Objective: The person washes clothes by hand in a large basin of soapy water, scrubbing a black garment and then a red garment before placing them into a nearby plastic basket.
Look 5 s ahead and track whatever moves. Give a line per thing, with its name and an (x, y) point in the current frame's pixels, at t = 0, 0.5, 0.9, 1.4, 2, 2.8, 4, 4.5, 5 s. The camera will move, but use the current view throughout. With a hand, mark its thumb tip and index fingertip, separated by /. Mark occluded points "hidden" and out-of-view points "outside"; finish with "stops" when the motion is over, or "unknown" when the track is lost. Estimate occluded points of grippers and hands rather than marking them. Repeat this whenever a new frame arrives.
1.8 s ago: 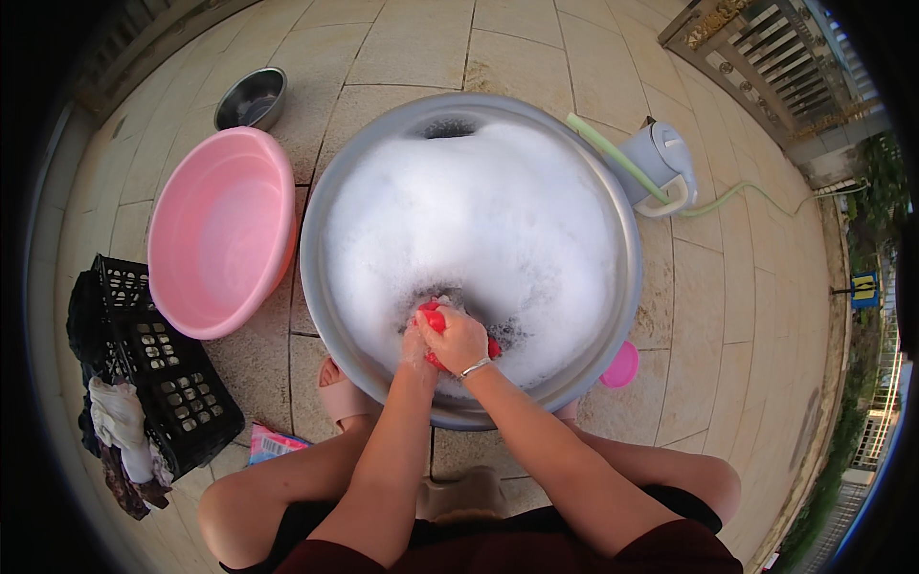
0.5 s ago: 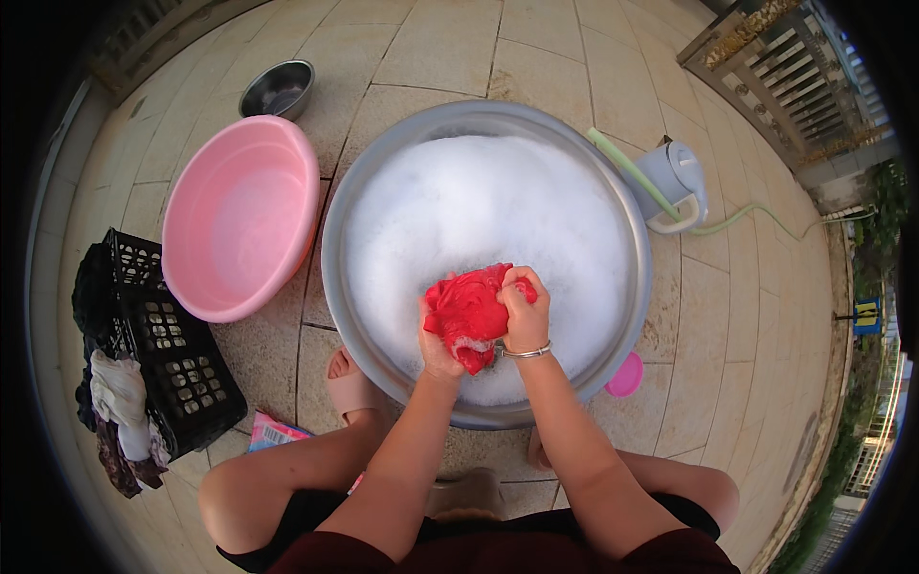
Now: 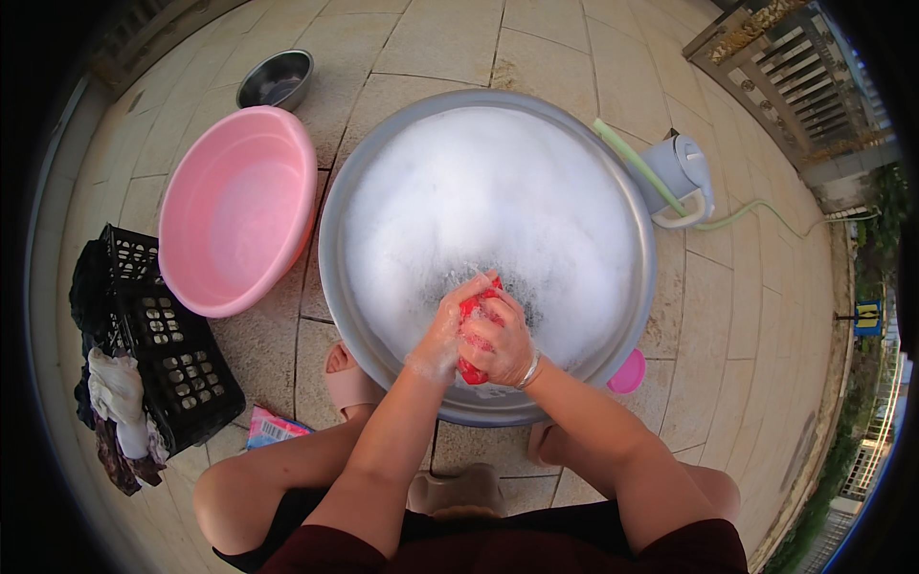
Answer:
red garment: (477, 319) (496, 305) (475, 318) (483, 313) (455, 319) (492, 308) (472, 321) (480, 304) (500, 332)
left hand: (478, 282)/(491, 287) (462, 288)/(459, 301) (454, 297)/(464, 305) (447, 282)/(447, 285) (448, 297)/(466, 299) (464, 297)/(474, 314) (447, 302)/(467, 300) (488, 304)/(501, 306) (531, 350)/(523, 335)
right hand: (466, 355)/(461, 344) (529, 288)/(524, 290) (492, 294)/(496, 298) (516, 293)/(521, 299) (434, 330)/(451, 325) (512, 301)/(517, 296) (469, 319)/(470, 301) (480, 298)/(501, 269) (482, 315)/(487, 304)

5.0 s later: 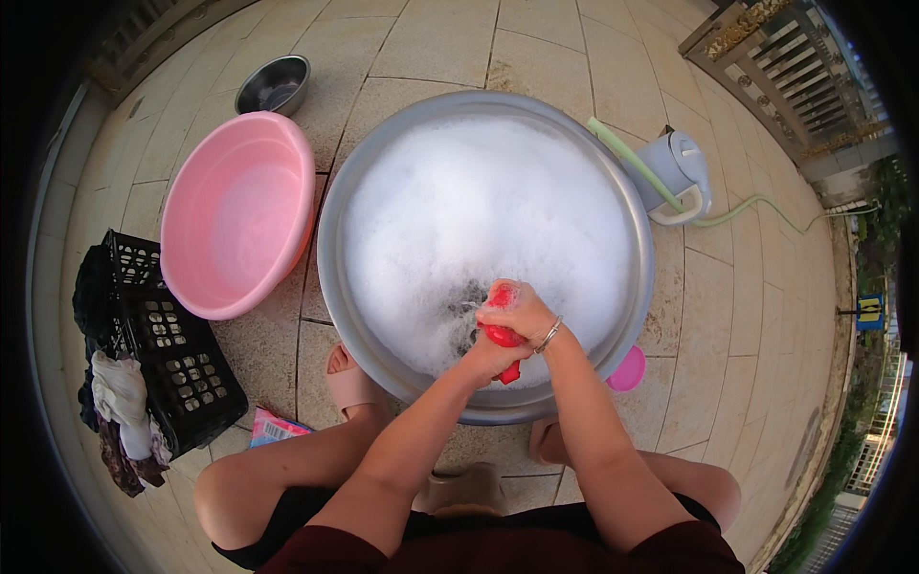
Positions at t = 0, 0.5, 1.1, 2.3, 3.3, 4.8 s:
red garment: (501, 330) (478, 307) (470, 318) (484, 320) (490, 311) (443, 317)
left hand: (533, 347)/(525, 333) (467, 312)/(459, 305) (468, 305)/(474, 301) (473, 295)/(487, 302) (437, 286)/(441, 292) (435, 296)/(457, 297)
right hand: (483, 313)/(489, 302) (504, 306)/(518, 302) (466, 299)/(479, 308) (498, 286)/(498, 299) (521, 300)/(542, 289) (427, 335)/(450, 338)

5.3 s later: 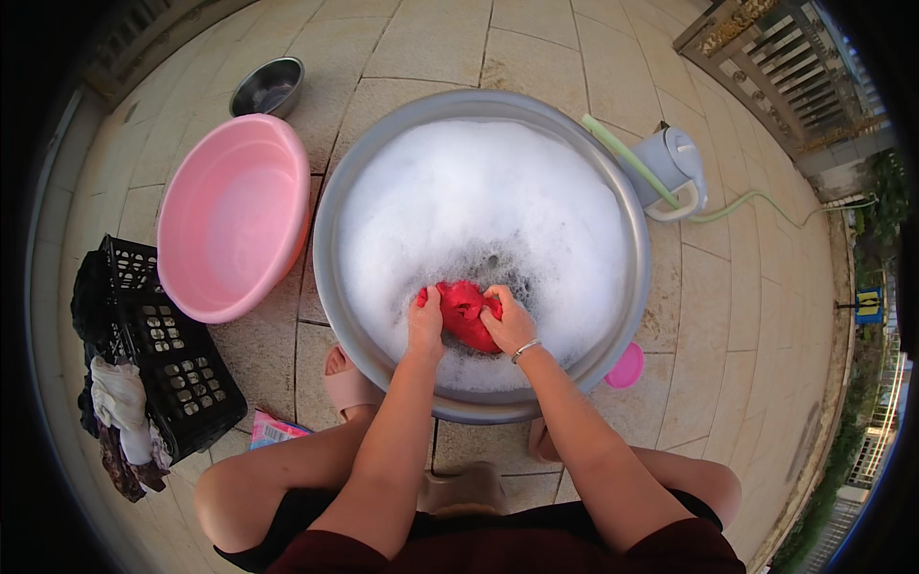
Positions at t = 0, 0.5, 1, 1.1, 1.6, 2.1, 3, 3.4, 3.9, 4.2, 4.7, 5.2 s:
red garment: (462, 311) (463, 324) (468, 308) (467, 308) (477, 334) (494, 306) (498, 312) (491, 316) (478, 309) (484, 311) (479, 330) (477, 327)
left hand: (434, 289)/(441, 289) (462, 296)/(476, 303) (454, 290)/(458, 291) (453, 301)/(446, 298) (465, 284)/(486, 306) (521, 309)/(519, 305) (506, 341)/(496, 333) (441, 303)/(441, 311) (464, 295)/(477, 299) (474, 304)/(484, 304) (465, 305)/(459, 307) (462, 289)/(474, 299)
right hand: (483, 309)/(492, 302) (451, 329)/(466, 324) (490, 315)/(502, 317) (489, 325)/(502, 307) (470, 329)/(476, 306) (510, 270)/(499, 254) (489, 304)/(503, 300) (539, 303)/(538, 307) (494, 305)/(492, 298) (487, 291)/(487, 303) (509, 311)/(525, 302) (471, 283)/(476, 301)

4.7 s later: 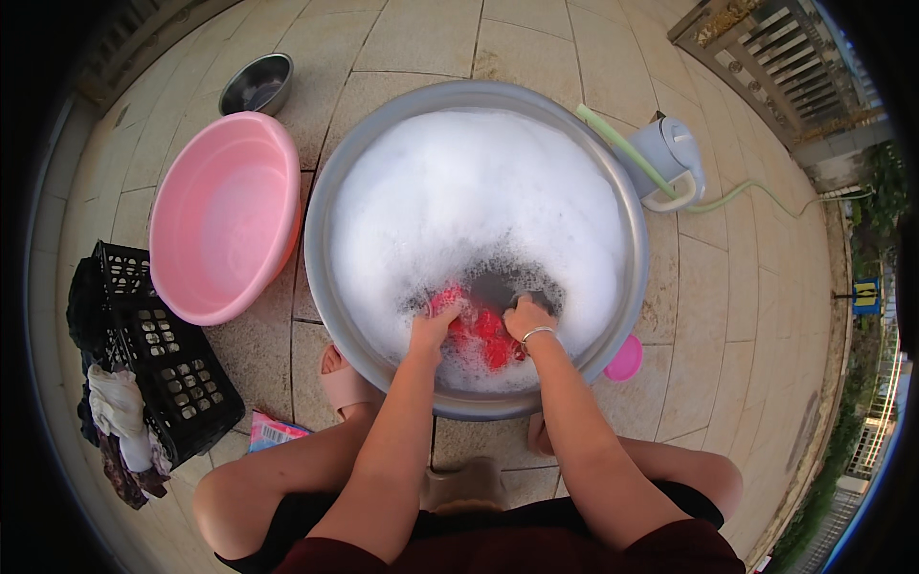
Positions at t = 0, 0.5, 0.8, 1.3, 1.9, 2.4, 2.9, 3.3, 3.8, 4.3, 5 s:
red garment: (477, 324) (474, 322) (468, 305) (463, 303) (457, 310) (481, 314) (483, 309) (497, 291) (463, 334) (483, 309) (454, 306)
left hand: (462, 299)/(457, 301) (458, 284)/(471, 294) (437, 256)/(453, 267) (492, 357)/(489, 344) (456, 295)/(467, 290) (458, 305)/(453, 305) (467, 292)/(481, 282) (471, 277)/(481, 267) (473, 283)/(488, 291) (469, 293)/(456, 294) (449, 294)/(460, 286)
right hand: (507, 305)/(523, 295) (467, 278)/(473, 295) (492, 263)/(490, 277) (492, 317)/(502, 309) (468, 288)/(472, 298) (496, 312)/(508, 298) (493, 277)/(488, 281) (519, 272)/(525, 264) (451, 354)/(450, 343) (507, 280)/(507, 285) (455, 293)/(476, 307)

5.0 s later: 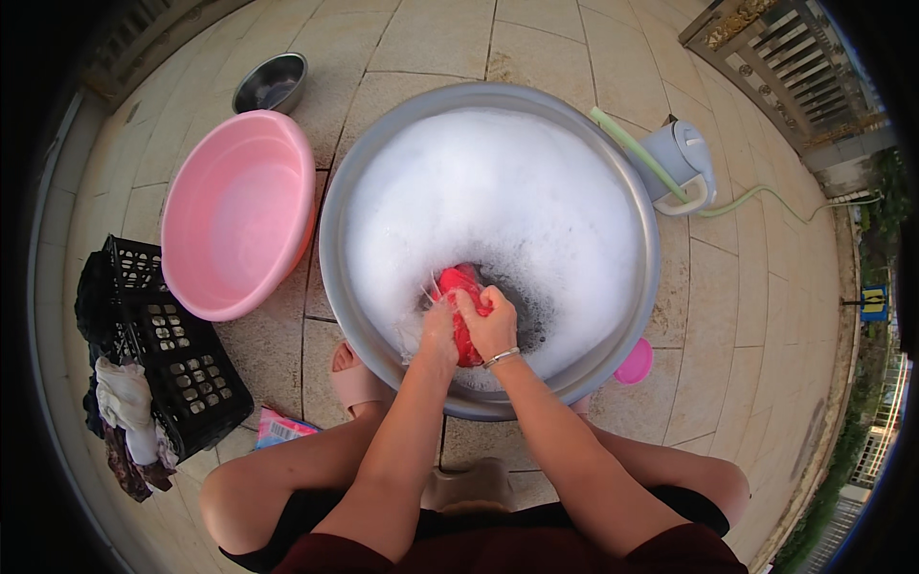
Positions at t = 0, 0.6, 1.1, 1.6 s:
red garment: (462, 307) (474, 313) (489, 321) (466, 315)
left hand: (457, 295)/(468, 287) (456, 295)/(465, 294) (482, 304)/(451, 292) (457, 296)/(470, 295)
right hand: (464, 294)/(485, 309) (473, 308)/(479, 298) (522, 300)/(536, 302) (464, 298)/(472, 310)

